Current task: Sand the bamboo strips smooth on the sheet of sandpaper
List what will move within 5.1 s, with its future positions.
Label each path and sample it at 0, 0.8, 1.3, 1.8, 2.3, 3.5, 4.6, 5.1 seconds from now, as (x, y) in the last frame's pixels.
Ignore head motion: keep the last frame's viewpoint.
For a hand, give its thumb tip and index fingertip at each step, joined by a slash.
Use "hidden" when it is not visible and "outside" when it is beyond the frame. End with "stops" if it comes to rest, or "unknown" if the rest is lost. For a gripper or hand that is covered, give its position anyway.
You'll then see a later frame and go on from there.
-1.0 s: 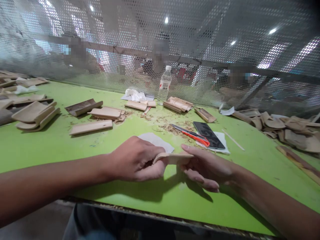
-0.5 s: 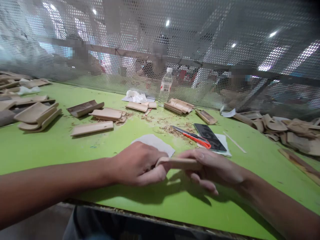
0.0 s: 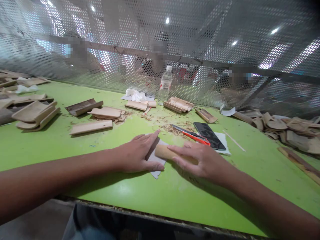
curved bamboo strip: (173, 155) (175, 159) (173, 160) (173, 159) (172, 159) (171, 163) (172, 157) (172, 157)
right hand: (175, 158)/(167, 147) (180, 160)/(168, 150) (178, 163)/(165, 152) (177, 162)/(165, 151) (176, 162)/(164, 152) (174, 165)/(162, 157) (173, 165)/(166, 150) (172, 164)/(166, 150)

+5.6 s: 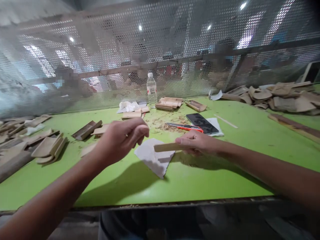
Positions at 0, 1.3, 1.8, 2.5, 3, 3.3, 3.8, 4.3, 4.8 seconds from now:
curved bamboo strip: (173, 147) (174, 146) (173, 154) (167, 160) (173, 153) (173, 160) (172, 160) (171, 156) (173, 146)
pale sandpaper sheet: (155, 157) (158, 158) (156, 160) (156, 157) (152, 156) (150, 156) (149, 152) stops
left hand: (147, 127)/(145, 136) (163, 164)/(157, 134) (163, 172)/(160, 140) (162, 173)/(156, 136) (159, 166)/(150, 140) (160, 167)/(158, 144) (159, 168)/(153, 143) (158, 169)/(152, 144) (157, 171)/(152, 144)
right hand: (174, 142)/(191, 153) (175, 150)/(168, 141) (174, 158)/(165, 149) (169, 161)/(160, 153) (174, 157)/(165, 148) (176, 160)/(166, 151) (174, 160)/(165, 150) (172, 159)/(164, 150) (173, 154)/(166, 144)

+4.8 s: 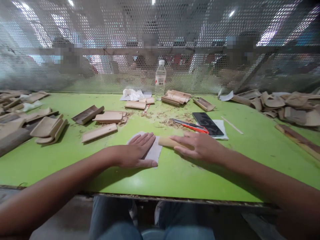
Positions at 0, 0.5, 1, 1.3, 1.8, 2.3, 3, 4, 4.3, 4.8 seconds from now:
curved bamboo strip: (176, 143) (178, 152) (180, 153) (179, 151) (176, 149) (177, 146) (178, 155) (179, 147) (179, 150) (181, 143)
pale sandpaper sheet: (150, 149) (146, 136) (146, 136) (146, 136) (146, 136) (146, 136) (146, 136) (154, 156) stops
left hand: (158, 166)/(154, 139) (171, 167)/(164, 152) (169, 167)/(162, 152) (165, 159)/(162, 150) (161, 154)/(155, 151) (165, 165)/(155, 162) (164, 173)/(152, 172) (162, 170)/(161, 140) stops
right hand: (176, 152)/(169, 141) (180, 143)/(192, 156) (182, 139)/(191, 160) (193, 127)/(175, 156) (198, 126)/(175, 154) (190, 166)/(173, 158) (184, 163)/(172, 154) (181, 152)/(175, 146) (178, 153)/(181, 159) (179, 146)/(173, 146)

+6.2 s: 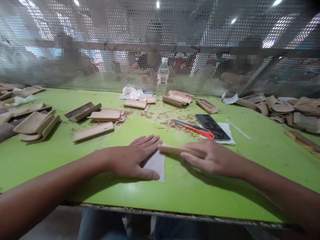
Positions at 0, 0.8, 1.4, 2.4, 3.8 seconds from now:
curved bamboo strip: (181, 151) (181, 159) (183, 152) stops
right hand: (182, 159)/(181, 163) (182, 160)/(187, 167) (183, 157)/(190, 164) (183, 155)/(184, 160) (184, 160)/(181, 161)

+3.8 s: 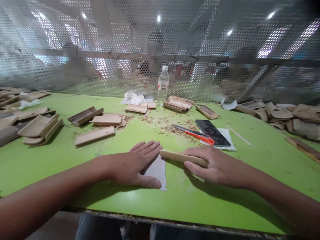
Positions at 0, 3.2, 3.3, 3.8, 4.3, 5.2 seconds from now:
curved bamboo strip: (183, 159) (184, 158) (181, 163) (180, 155) (175, 171) (177, 163)
right hand: (185, 165)/(182, 167) (184, 161)/(191, 170) (184, 166)/(193, 176) (180, 162)/(187, 171) (179, 174)/(186, 182) (178, 169)/(186, 177)

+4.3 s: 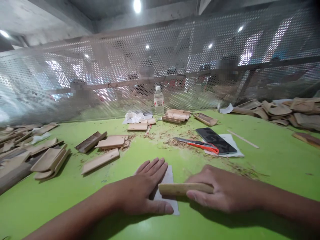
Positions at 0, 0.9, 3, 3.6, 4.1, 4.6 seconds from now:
curved bamboo strip: (185, 189) (185, 179) (188, 168) (187, 177) stops
right hand: (189, 193)/(199, 201) (186, 186)/(198, 195) (187, 171)/(202, 182) (188, 179)/(206, 188) (188, 181)/(205, 191) (188, 180)/(202, 192)

